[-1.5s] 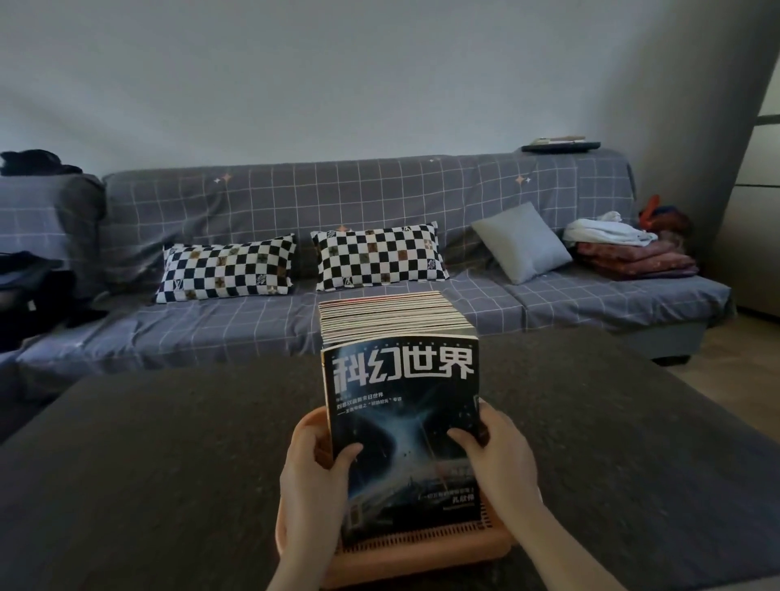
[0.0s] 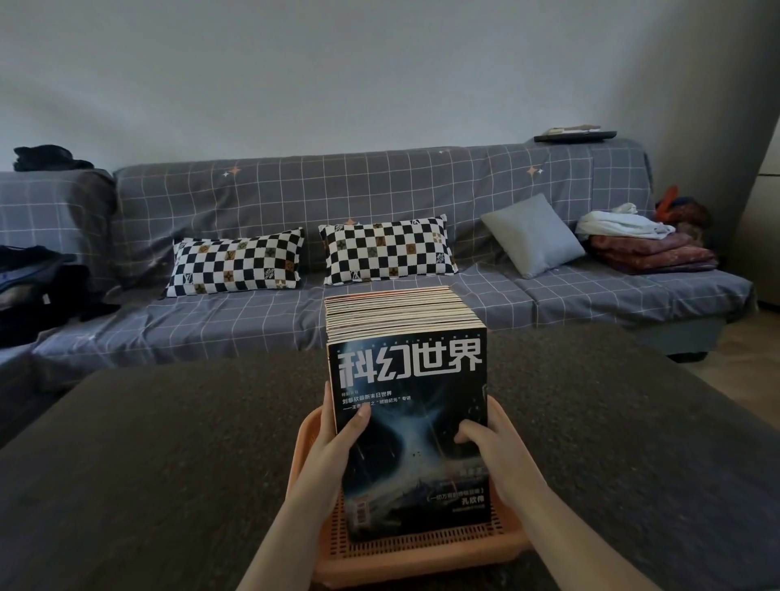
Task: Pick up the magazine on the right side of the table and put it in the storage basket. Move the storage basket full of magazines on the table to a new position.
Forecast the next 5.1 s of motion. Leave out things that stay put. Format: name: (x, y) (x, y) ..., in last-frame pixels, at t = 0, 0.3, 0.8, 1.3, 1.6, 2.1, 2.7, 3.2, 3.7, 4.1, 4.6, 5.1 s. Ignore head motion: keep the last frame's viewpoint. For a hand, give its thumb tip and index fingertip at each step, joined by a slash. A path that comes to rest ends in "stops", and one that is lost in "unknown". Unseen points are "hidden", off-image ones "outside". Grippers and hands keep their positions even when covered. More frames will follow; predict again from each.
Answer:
orange plastic storage basket: (412, 506) (412, 506) (412, 506) (417, 503) (431, 489) (492, 434) (567, 379) (599, 351) (608, 334) (610, 330) stops
stack of science fiction magazines: (409, 416) (410, 415) (411, 414) (410, 412) (421, 401) (475, 368) (548, 331) (582, 307) (593, 293) stops
left hand: (372, 415)/(341, 380) (372, 410)/(340, 378) (326, 492)/(265, 462) (326, 531)/(316, 518) (344, 512)/(336, 501) (415, 451)/(400, 445) (519, 394)/(497, 389) (565, 358)/(546, 359) (579, 336)/(561, 340) (582, 331)/(564, 337) (580, 332)/(563, 333) (574, 330)/(556, 335)
right hand: (452, 430)/(445, 414) (449, 430)/(443, 403) (479, 466)/(509, 405) (502, 501)/(508, 478) (514, 492)/(516, 462) (551, 451)/(567, 424) (620, 390)/(635, 386) (661, 354)/(665, 355) (671, 333)/(664, 343) (676, 326)/(662, 342) (670, 328)/(670, 343) (649, 332)/(659, 344)

